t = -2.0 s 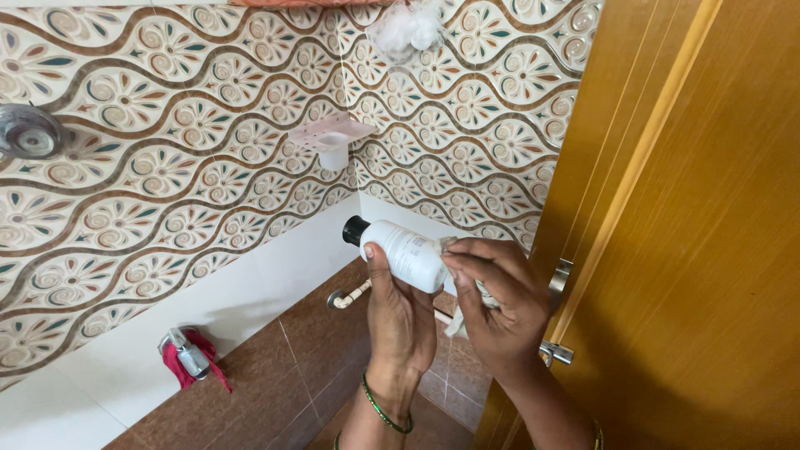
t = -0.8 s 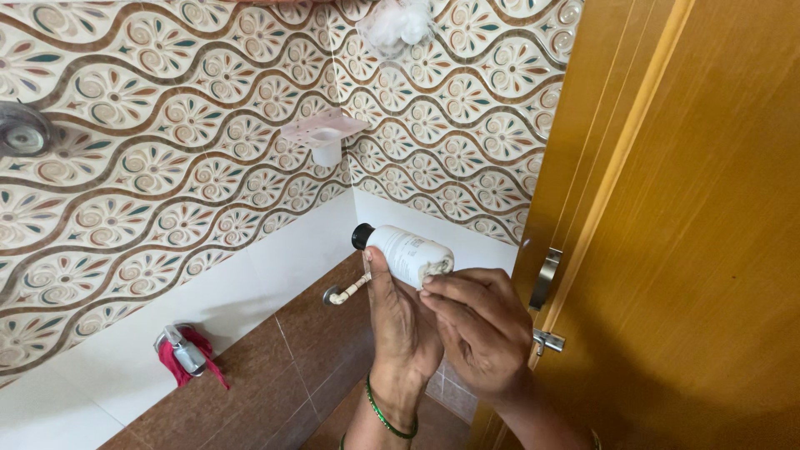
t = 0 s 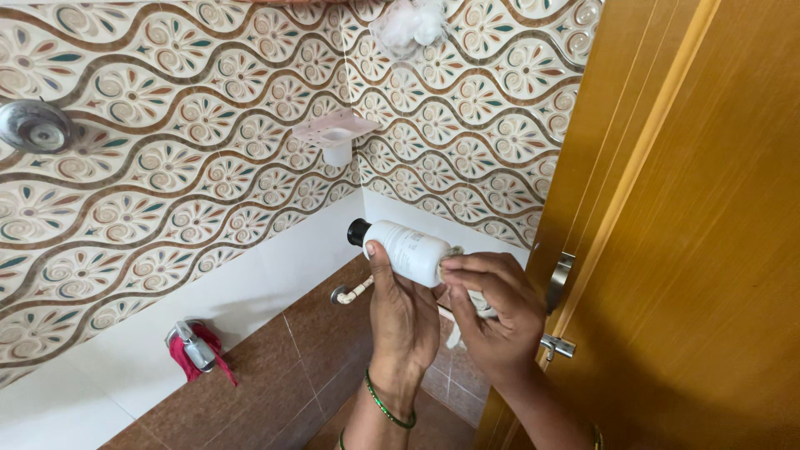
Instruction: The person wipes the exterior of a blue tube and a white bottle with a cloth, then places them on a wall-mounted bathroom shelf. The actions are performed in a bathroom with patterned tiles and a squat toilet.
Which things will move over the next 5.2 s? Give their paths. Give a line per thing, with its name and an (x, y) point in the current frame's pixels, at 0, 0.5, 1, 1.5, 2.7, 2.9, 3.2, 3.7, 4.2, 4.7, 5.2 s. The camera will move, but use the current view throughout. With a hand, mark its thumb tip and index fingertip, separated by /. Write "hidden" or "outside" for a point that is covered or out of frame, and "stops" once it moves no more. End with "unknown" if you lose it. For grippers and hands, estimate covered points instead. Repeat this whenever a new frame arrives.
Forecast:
white bottle with black cap: (404, 251) (400, 250) (428, 274) (373, 266) (328, 286) (328, 284) (329, 283) (328, 269) (332, 266) (351, 286) (373, 300)
off-white wiping cloth: (472, 302) (414, 253) (445, 260) (383, 250) (350, 267) (346, 267) (341, 260) (319, 231) (336, 278) (364, 267) (352, 258)
left hand: (366, 250)/(407, 229) (430, 273)/(431, 247) (402, 281)/(420, 251) (355, 271)/(371, 234) (292, 273)/(332, 258) (290, 273)/(326, 256) (301, 262)/(339, 270) (305, 244)/(332, 254) (298, 247)/(328, 245) (321, 256)/(354, 257) (350, 278)/(357, 267)
right hand: (451, 281)/(452, 273) (425, 289)/(412, 266) (457, 233)/(433, 222) (393, 265)/(389, 227) (361, 270)/(344, 259) (354, 274)/(355, 250) (338, 267)/(344, 241) (314, 282)/(315, 244) (344, 265)/(349, 235) (384, 234)/(351, 235) (332, 264)/(341, 241)

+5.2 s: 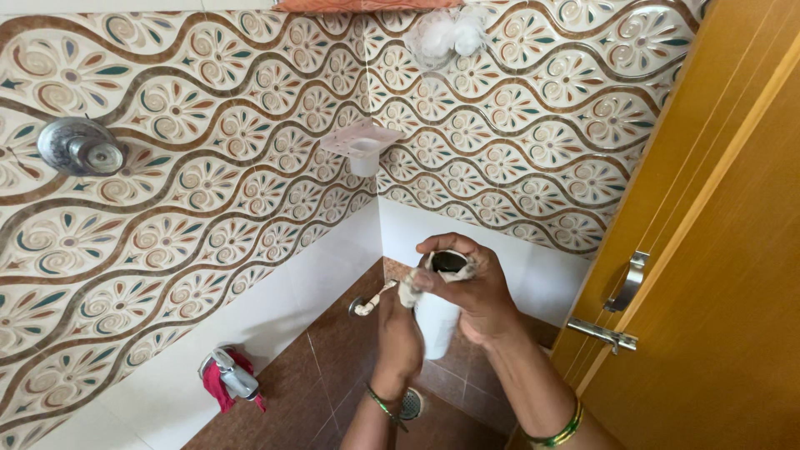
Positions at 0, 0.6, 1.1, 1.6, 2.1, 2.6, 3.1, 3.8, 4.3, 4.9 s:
white bottle with black cap: (436, 312) (458, 294) (472, 286) (525, 316) (526, 286) (541, 288) (549, 291) (549, 291) (543, 294) (540, 301)
off-white wiping cloth: (438, 273) (467, 253) (489, 255) (534, 275) (582, 242) (598, 256) (591, 256) (594, 255) (581, 257) (546, 272)
left hand: (412, 292)/(414, 280) (428, 280)/(443, 277) (443, 274)/(451, 281) (498, 290)/(503, 301) (522, 264)/(524, 275) (546, 265)/(537, 278) (549, 264)/(548, 275) (544, 263)/(544, 266) (533, 268)/(515, 260) (531, 269)/(513, 302)
right hand: (418, 281)/(422, 255) (448, 250)/(459, 241) (476, 248)/(481, 245) (520, 252)/(522, 278) (565, 251)/(565, 225) (564, 271)/(576, 239) (566, 265)/(582, 248) (568, 265)/(583, 238) (567, 261)/(585, 248) (531, 262)/(543, 264)

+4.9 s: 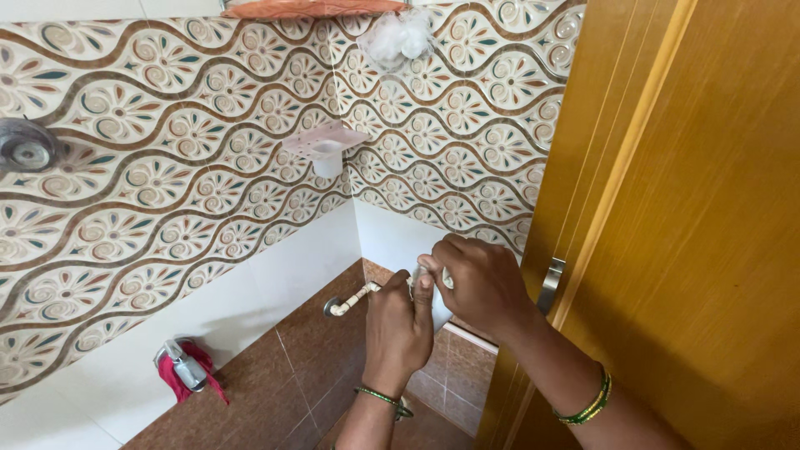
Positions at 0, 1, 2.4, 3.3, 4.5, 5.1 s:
white bottle with black cap: (439, 304) (370, 320) (193, 267) (321, 146) outside outside
off-white wiping cloth: (442, 275) (409, 288) (251, 225) (359, 150) outside outside
left hand: (427, 271)/(418, 305) (332, 305)/(361, 310) (173, 273)/(207, 263) (279, 131)/(323, 138) outside outside
right hand: (428, 264)/(440, 267) (398, 258)/(399, 271) (226, 215)/(226, 214) (331, 159)/(329, 151) outside outside

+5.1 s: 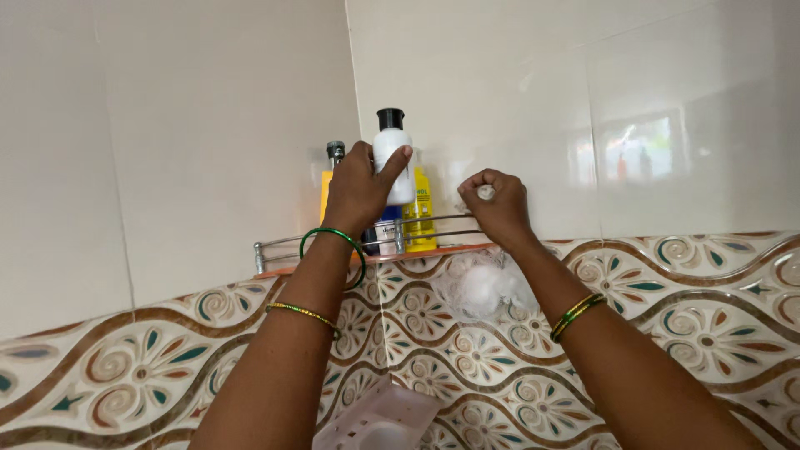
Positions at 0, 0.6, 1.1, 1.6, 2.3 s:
white bottle with black cap: (394, 160) (422, 185) (428, 195) (434, 217) (448, 224)
off-white wiping cloth: (485, 191) (474, 198) (468, 202) (470, 207) (477, 211)
left hand: (411, 150)/(380, 170) (440, 182)/(405, 185) (437, 202)/(405, 203) (435, 220)/(417, 189) (436, 221)/(428, 196)
right hand: (460, 185)/(465, 187) (454, 210)/(459, 194) (449, 218)/(447, 198) (443, 222)/(453, 215) (454, 224)/(463, 215)

